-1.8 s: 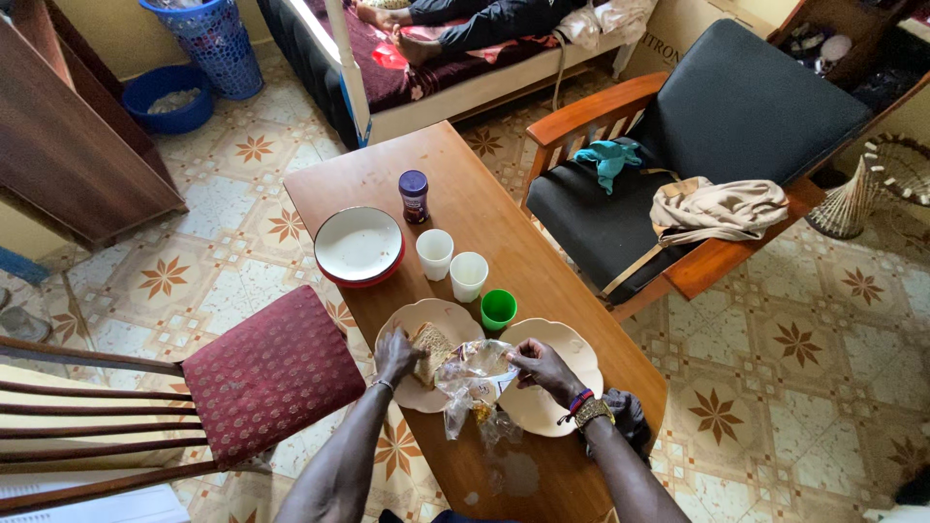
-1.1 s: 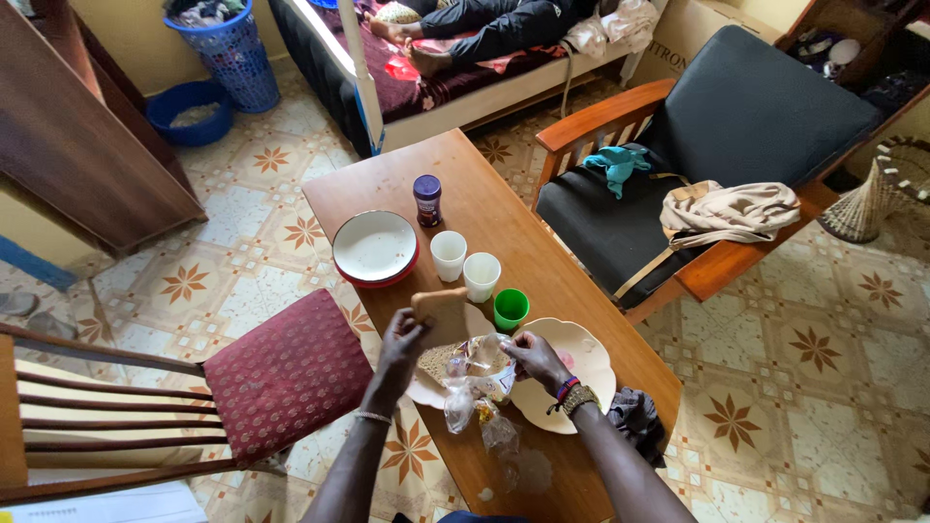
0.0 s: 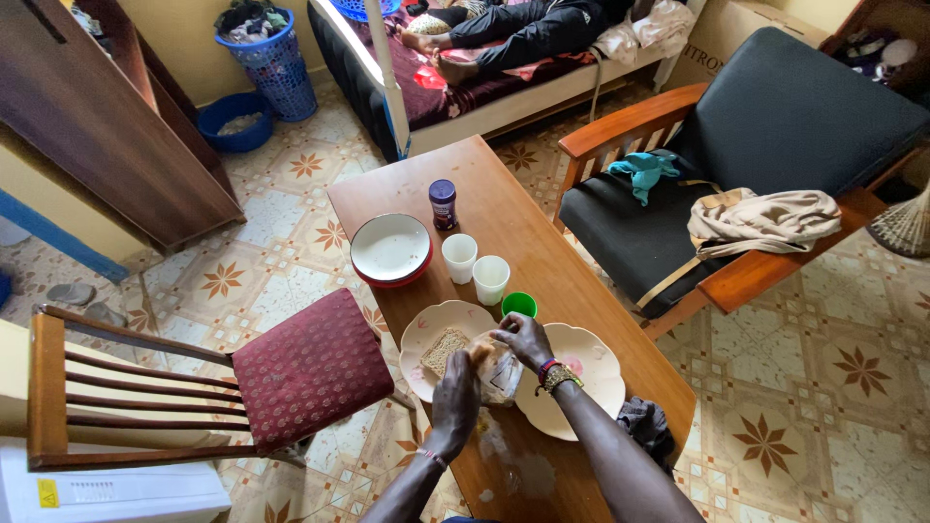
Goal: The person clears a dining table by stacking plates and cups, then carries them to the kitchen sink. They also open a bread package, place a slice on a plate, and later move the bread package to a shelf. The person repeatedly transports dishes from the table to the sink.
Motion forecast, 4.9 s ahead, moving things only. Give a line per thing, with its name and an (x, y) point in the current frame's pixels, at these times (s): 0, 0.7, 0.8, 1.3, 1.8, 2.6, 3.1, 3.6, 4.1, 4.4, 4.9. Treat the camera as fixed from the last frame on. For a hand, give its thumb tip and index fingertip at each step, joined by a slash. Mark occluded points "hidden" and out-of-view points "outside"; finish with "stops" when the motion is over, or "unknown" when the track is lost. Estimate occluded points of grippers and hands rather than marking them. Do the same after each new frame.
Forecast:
clear plastic bread bag: (497, 378) (507, 369) (506, 367) (494, 369) (491, 370) (478, 372) (474, 374) (475, 376) (481, 405) (488, 397) (489, 404)
slice of brown bread: (482, 354) (503, 352) (502, 353) (489, 354) (482, 353) (482, 359) (478, 361) (482, 363) hidden hidden hidden
stacked slices of brown bread: (443, 350) (443, 350) (443, 350) (443, 350) (443, 350) (446, 345) (442, 348) (430, 323) (474, 364) (465, 346) (479, 365)
left hand: (474, 370)/(466, 364) (510, 369)/(507, 350) (507, 386)/(503, 361) (501, 385)/(490, 351) (496, 379)/(493, 374) (434, 348)/(430, 332) (450, 349)/(434, 338) (421, 317)/(427, 302) (462, 350)/(470, 338) (452, 343)/(450, 329) (465, 355)/(466, 339)
right hand: (493, 333)/(503, 331) (506, 390)/(505, 395) (508, 391)/(507, 393) (502, 387)/(500, 396) (495, 395)/(498, 406) (506, 365)/(513, 375) (496, 360)/(509, 361) (495, 345)/(511, 348) (507, 346)/(509, 348) stops

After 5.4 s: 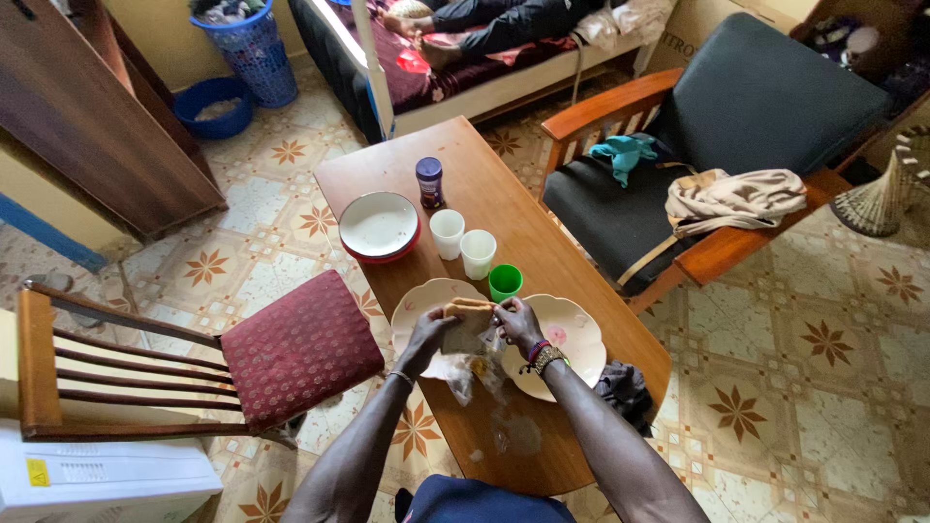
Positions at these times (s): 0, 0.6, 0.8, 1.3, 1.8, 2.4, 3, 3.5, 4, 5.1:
clear plastic bread bag: (469, 363) (475, 363) (476, 363) (475, 357) (481, 345) (484, 344) (481, 333) (494, 325) (437, 257) outside
left hand: (457, 317)/(460, 313) (466, 329)/(469, 322) (467, 330)/(470, 325) (469, 328)/(457, 308) (471, 317)/(474, 313) (481, 341)/(468, 296) (450, 316)/(461, 299) (466, 309)/(467, 300) (395, 214)/(400, 219) outside
right hand: (495, 306)/(496, 309) (499, 314)/(502, 316) (496, 309)/(501, 309) (496, 311)/(498, 308) (505, 323)/(510, 322) (503, 327)/(509, 327) (507, 331)/(512, 319) (521, 296)/(518, 295) (472, 259)/(457, 234) outside

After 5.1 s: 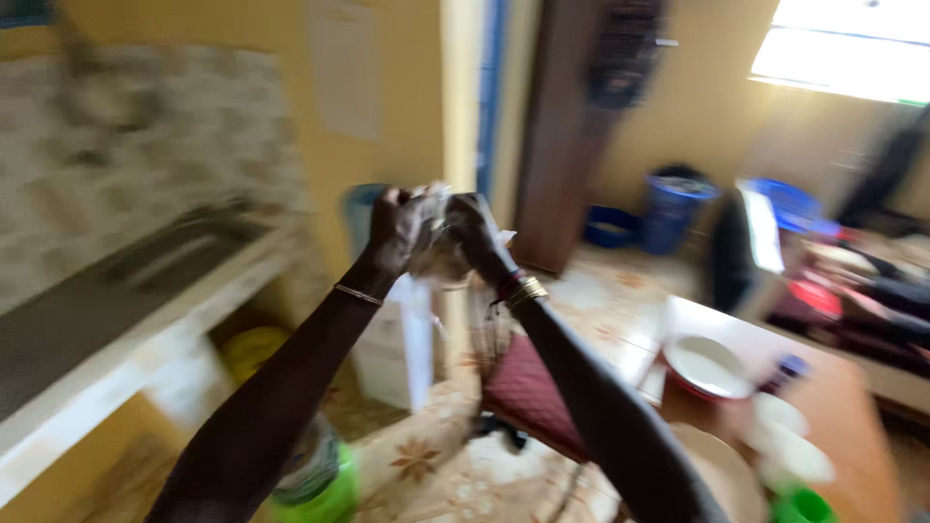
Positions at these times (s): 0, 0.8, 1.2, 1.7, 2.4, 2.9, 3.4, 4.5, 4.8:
clear plastic bread bag: (439, 240) outside outside outside outside outside outside outside outside
left hand: (427, 196)/(420, 206) outside outside outside outside outside outside outside outside
right hand: (453, 224)/(450, 208) outside outside outside outside outside outside outside outside

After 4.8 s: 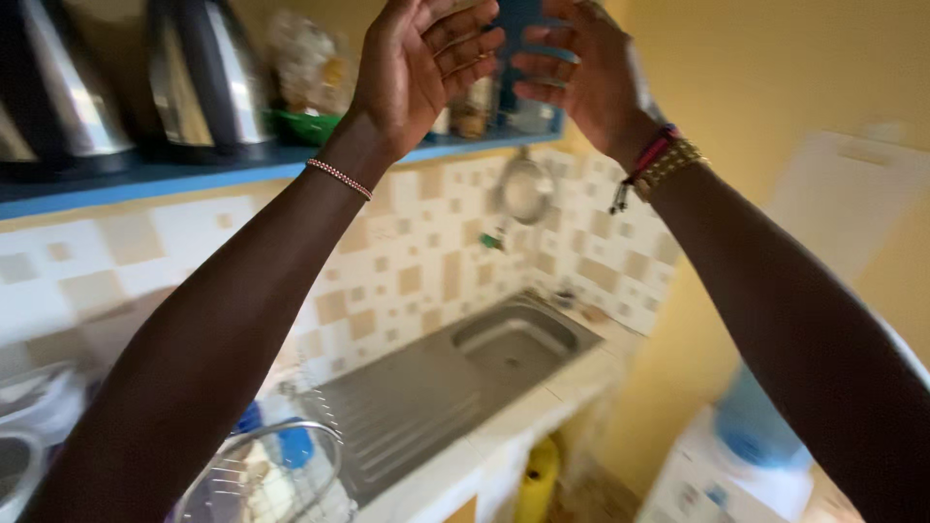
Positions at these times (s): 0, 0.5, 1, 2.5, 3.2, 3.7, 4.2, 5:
left hand: outside (670, 129)/(741, 116) outside outside unknown
right hand: (583, 9)/(548, 12) outside outside unknown

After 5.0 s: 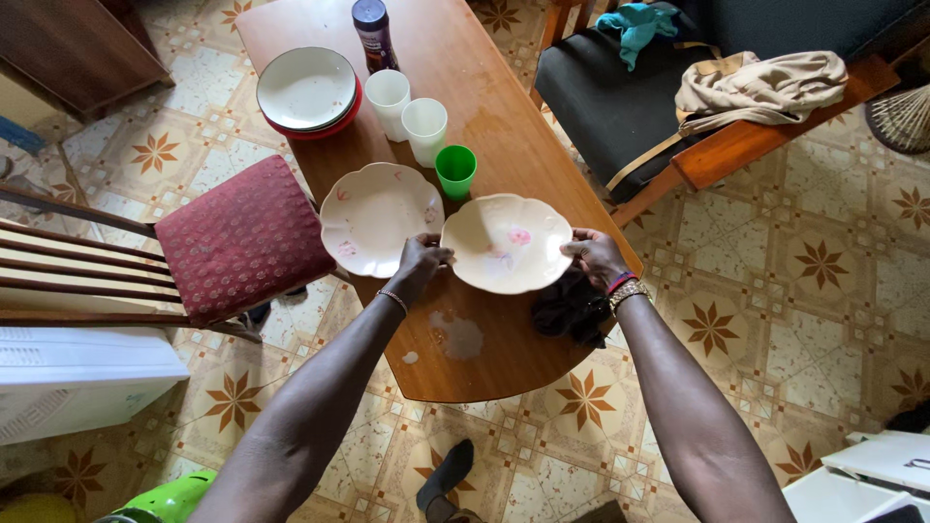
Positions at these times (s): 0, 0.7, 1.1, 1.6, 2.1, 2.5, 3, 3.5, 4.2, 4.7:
cream scalloped plate with pink rose center: (506, 243) (403, 248) (376, 220) (385, 216) (355, 195) (261, 182) (14, 248) outside outside outside
cream scalloped plate with floral rim: (381, 219) (381, 219) (381, 219) (379, 224) (351, 201) (257, 191) (8, 265) outside outside outside
left hand: (451, 250)/(449, 240) (341, 252)/(343, 241) (308, 227)/(312, 219) (319, 208)/(323, 204) (276, 182)/(288, 179) (158, 192)/(167, 178) outside outside outside outside
right hand: (561, 246)/(560, 234) (464, 250)/(467, 243) (434, 231)/(435, 219) (431, 224)/(434, 212) (414, 205)/(416, 194) (332, 180)/(327, 160) (99, 205)/(82, 182) outside outside outside

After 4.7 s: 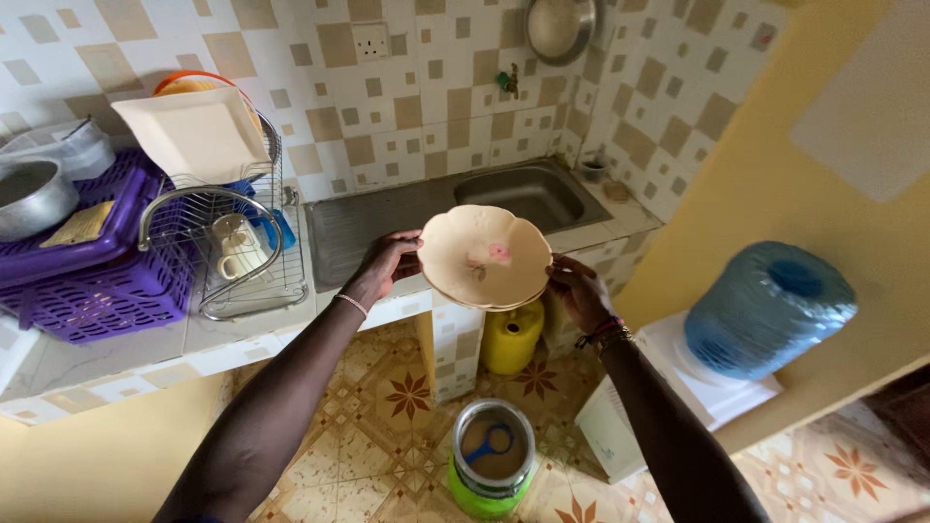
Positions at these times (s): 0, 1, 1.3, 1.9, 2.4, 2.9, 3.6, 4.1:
cream scalloped plate with pink rose center: (485, 256) (519, 200) (506, 189) (500, 193) (505, 204) stops
cream scalloped plate with floral rim: (485, 263) (518, 187) (505, 176) (495, 186) (497, 206) stops
left hand: (420, 244)/(422, 234) (476, 185)/(478, 185) (474, 181)/(477, 179) (482, 168)/(480, 184) (469, 122)/(485, 141) (457, 111)/(484, 129) (517, 136)/(528, 142) (656, 206)/(668, 215)
right hand: (555, 267)/(549, 257) (567, 203)/(564, 202) (541, 190)/(541, 189) (522, 209)/(520, 201) (565, 162)/(557, 166) (630, 153)/(602, 164) (697, 185)/(652, 188) (802, 321)/(744, 307)

